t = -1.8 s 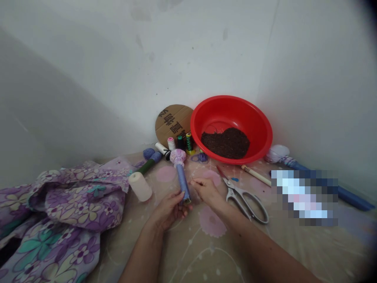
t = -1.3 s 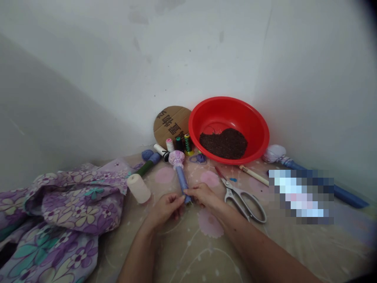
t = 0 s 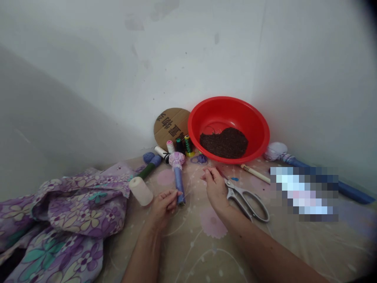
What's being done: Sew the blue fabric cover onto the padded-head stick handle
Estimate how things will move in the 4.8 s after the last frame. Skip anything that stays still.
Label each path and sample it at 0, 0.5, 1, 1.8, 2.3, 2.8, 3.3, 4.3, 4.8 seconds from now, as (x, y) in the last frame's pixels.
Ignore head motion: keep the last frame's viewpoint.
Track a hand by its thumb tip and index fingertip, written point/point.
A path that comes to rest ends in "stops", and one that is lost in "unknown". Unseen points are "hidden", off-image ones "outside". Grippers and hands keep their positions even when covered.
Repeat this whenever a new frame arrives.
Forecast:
sewing needle with white thread: hidden hidden hidden (198, 170) (201, 164) (201, 164) (191, 196) hidden hidden
left hand: (177, 192)/(181, 197) (175, 192)/(175, 204) (184, 202)/(186, 213) (189, 200)/(190, 197) (190, 203)/(190, 204) (187, 197)/(187, 198) (186, 212)/(181, 207) (183, 216)/(182, 208) (184, 220)/(183, 204)
right hand: (208, 172)/(202, 172) (201, 174)/(196, 176) (198, 176)/(194, 182) (202, 172)/(195, 171) (206, 169)/(199, 166) (206, 170)/(199, 167) (192, 197)/(193, 205) (196, 220)/(190, 225) (195, 200)/(195, 205)

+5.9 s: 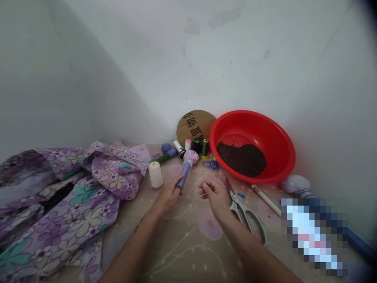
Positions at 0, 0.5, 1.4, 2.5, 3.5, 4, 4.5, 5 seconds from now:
blue-covered stick with floral padded head: (186, 171) (185, 168) (188, 179) (188, 178) (186, 182) (186, 182) (188, 182) (190, 182)
sewing needle with white thread: (200, 186) (247, 152) hidden hidden hidden hidden hidden hidden
left hand: (178, 188)/(183, 177) (170, 180)/(176, 167) (166, 185)/(174, 177) (167, 186)/(175, 179) (168, 190)/(177, 183) (169, 191)/(177, 187) (170, 191)/(179, 181) (171, 189)/(177, 183)
right hand: (203, 184)/(202, 187) (244, 157)/(241, 155) (178, 180)/(175, 184) (176, 182)/(170, 185) (175, 179)/(172, 182) (173, 183)/(170, 187) (179, 181)/(180, 184) (178, 183)/(178, 185)

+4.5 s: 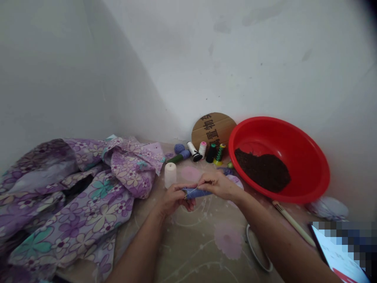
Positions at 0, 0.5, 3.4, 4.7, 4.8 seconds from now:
blue-covered stick with floral padded head: (209, 189) (211, 190) (221, 190) stops
left hand: (188, 197)/(198, 187) (189, 195)/(196, 188) (193, 186)/(203, 185) (188, 182)/(196, 184) (188, 182)/(197, 184)
right hand: (199, 188)/(199, 191) (198, 189)/(197, 192) (188, 228)/(183, 231) (234, 222)/(230, 228) (227, 236)/(226, 234)

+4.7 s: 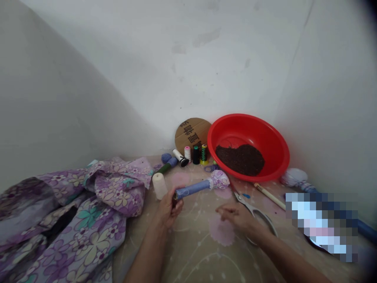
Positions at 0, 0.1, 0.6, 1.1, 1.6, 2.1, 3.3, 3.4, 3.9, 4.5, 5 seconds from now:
sewing needle with white thread: hidden hidden hidden (186, 192) (186, 193) (191, 183) (192, 178) (192, 178) hidden hidden (200, 262)
left hand: (175, 187)/(184, 187) (175, 187)/(184, 187) (175, 186)/(184, 187) (174, 186)/(184, 187) (175, 186)/(183, 187) (175, 187)/(184, 187) (179, 188)/(187, 190) (182, 190)/(187, 192) (187, 201)/(189, 192) (191, 189)/(191, 187) (187, 193)/(187, 191)
right hand: (220, 211)/(219, 218) (216, 225)/(215, 225) (189, 194)/(183, 188) (189, 191)/(188, 194) (190, 194)/(191, 194) (193, 186)/(190, 180) (195, 180)/(194, 177) (194, 180)/(192, 178) (196, 179)/(193, 177) (190, 223)/(186, 217) (206, 268)/(207, 281)

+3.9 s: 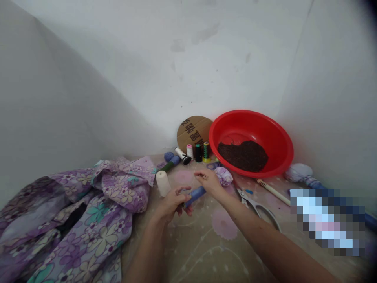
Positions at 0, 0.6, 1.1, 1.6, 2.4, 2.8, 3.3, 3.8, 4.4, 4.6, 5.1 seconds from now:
blue-covered stick with floral padded head: (204, 189) (211, 184) (210, 188) (211, 195) (212, 199) (213, 200) (214, 202) (215, 202) (217, 211) stops
sewing needle with white thread: hidden hidden (203, 254) (228, 251) (361, 235) (205, 233) (195, 238) (195, 252) (215, 240) (215, 238) hidden
left hand: (190, 197)/(191, 188) (193, 186)/(193, 184) (189, 189)/(190, 188) (190, 201)/(191, 194) (194, 214)/(190, 201) (195, 213)/(193, 200) (198, 218)/(196, 204) (199, 220)/(197, 208) (198, 217)/(200, 214) (194, 222)/(195, 211) (210, 241)/(210, 246)
right hand: (198, 176)/(195, 174) (192, 218)/(189, 212) (209, 259)/(210, 271) outside (364, 270)/(364, 270) (209, 240)/(205, 233) (196, 245)/(205, 260) (197, 264)/(205, 281) (217, 243)/(222, 258) (217, 243)/(219, 254) (218, 228)/(214, 228)

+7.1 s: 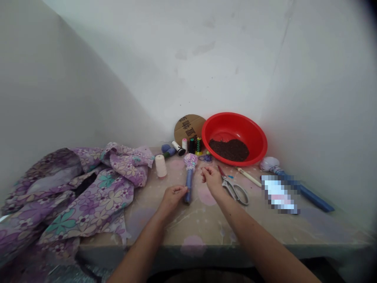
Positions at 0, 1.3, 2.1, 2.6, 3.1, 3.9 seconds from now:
left hand: (187, 189)/(190, 193) (178, 188)/(181, 190) (175, 188)/(178, 191) (180, 195)/(181, 201) (182, 197)/(180, 207) (182, 201)/(182, 205)
right hand: (204, 169)/(200, 170) (187, 201)/(182, 200) (224, 172)/(224, 174) (220, 177)/(219, 177) (201, 197)/(204, 199) (202, 201)/(208, 204)

